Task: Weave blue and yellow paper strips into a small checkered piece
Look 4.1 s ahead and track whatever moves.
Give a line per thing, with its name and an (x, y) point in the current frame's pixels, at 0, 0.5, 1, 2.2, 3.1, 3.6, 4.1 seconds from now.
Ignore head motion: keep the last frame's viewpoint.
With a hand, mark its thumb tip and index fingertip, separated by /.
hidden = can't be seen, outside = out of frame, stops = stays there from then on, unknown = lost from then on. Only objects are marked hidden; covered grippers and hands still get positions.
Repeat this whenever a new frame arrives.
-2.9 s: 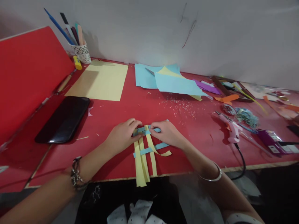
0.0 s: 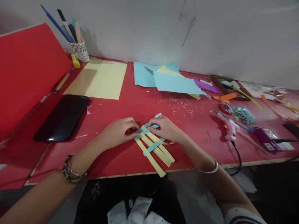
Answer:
blue and yellow woven paper strips: (151, 142) (151, 139) (150, 138) (158, 135) stops
left hand: (140, 133)/(138, 132) (135, 145)/(133, 137) (143, 147)/(142, 132) (158, 145)/(159, 130) (158, 145)/(159, 130) (158, 145)/(160, 133) (159, 146)/(160, 134)
right hand: (148, 128)/(150, 132) (140, 127)/(141, 129) (161, 133)/(158, 126) (162, 118)/(153, 114) (161, 119)/(162, 120) (162, 121)/(156, 117) (162, 122)/(155, 120)

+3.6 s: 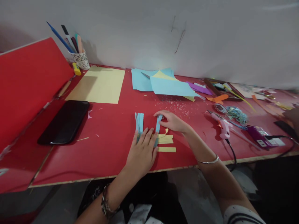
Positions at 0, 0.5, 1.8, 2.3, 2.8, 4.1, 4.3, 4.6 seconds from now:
blue and yellow woven paper strips: (157, 135) (157, 136) (148, 140) (147, 141) stops
left hand: (156, 145)/(158, 133) (157, 145)/(158, 134) (138, 145)/(140, 131) (139, 147)/(142, 132) (140, 147)/(142, 133) (140, 155)/(145, 138) (138, 153)/(143, 136) (131, 155)/(134, 143)
right hand: (160, 122)/(154, 118) (159, 123)/(153, 121) (153, 125)/(153, 125) (147, 125)/(145, 126) (144, 124)/(144, 122) (143, 124)/(143, 123) (144, 124)/(143, 122) (146, 121)/(146, 112)

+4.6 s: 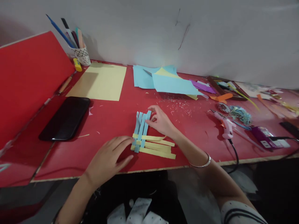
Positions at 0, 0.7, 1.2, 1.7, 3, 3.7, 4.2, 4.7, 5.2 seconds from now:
blue and yellow woven paper strips: (145, 139) (141, 135) (142, 137) (140, 133) (145, 134) (145, 135) (145, 134) stops
left hand: (132, 153)/(135, 141) (131, 160)/(136, 145) (134, 162)/(137, 144) (133, 158)/(136, 144) (145, 167)/(145, 150) (140, 157)/(143, 145) (137, 148)/(138, 147) (136, 145)/(139, 145) (133, 142)/(137, 146)
right hand: (147, 119)/(148, 110) (137, 151)/(135, 137) (136, 150)/(137, 137) (141, 145)/(140, 139) (148, 146)/(147, 143) (151, 143)/(146, 146) (152, 143)/(147, 146) (152, 143)/(146, 146) (146, 148)/(146, 145)

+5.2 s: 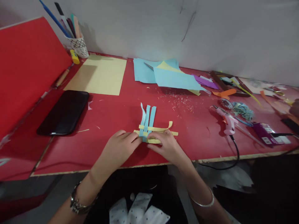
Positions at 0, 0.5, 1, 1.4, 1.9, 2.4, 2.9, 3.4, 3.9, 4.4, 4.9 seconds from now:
left hand: (134, 137)/(138, 142) (136, 139)/(140, 141) (133, 138)/(139, 135) (132, 136)/(138, 132) (134, 138)/(140, 139) (145, 152)/(148, 139) (159, 161)/(150, 142) (159, 160)/(152, 140) stops
right hand: (147, 144)/(147, 141) (147, 140)/(147, 139) (142, 143)/(143, 137) (140, 140)/(140, 137) (141, 138)/(140, 134) (160, 141)/(159, 136) (159, 134)/(156, 131) (157, 132)/(158, 137) (164, 140)/(161, 139) (166, 140)/(159, 141) (162, 142)/(156, 139)

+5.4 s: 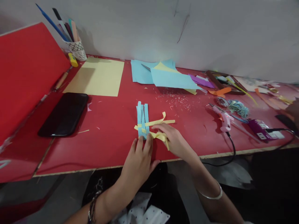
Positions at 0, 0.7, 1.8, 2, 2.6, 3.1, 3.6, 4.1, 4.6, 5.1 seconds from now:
right hand: (159, 135)/(153, 131) (154, 134)/(154, 133) (154, 130)/(154, 133) (156, 130)/(152, 133) (160, 132)/(153, 130) (158, 130)/(158, 133) (155, 129)/(154, 131) (156, 129)/(155, 131) (157, 133)/(150, 128) (163, 129)/(161, 134)

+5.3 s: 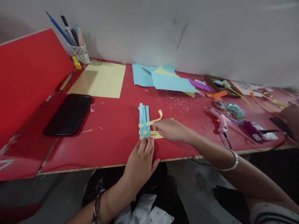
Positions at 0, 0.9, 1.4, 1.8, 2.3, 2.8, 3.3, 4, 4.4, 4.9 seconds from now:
left hand: (157, 155)/(153, 141) (158, 156)/(152, 140) (158, 157)/(152, 140) (141, 144)/(137, 133) (140, 141)/(138, 135) (139, 141)/(138, 136) (143, 142)/(137, 136) (143, 142)/(142, 136) (145, 151)/(146, 143) (145, 150)/(148, 144)
right hand: (161, 131)/(160, 135) (151, 131)/(153, 134) (152, 130)/(152, 134) (152, 131)/(152, 135) (153, 134)/(151, 135) (153, 141)/(149, 135) (149, 143)/(149, 136) (148, 141)/(147, 135) (155, 143)/(151, 140) (156, 142)/(150, 142)

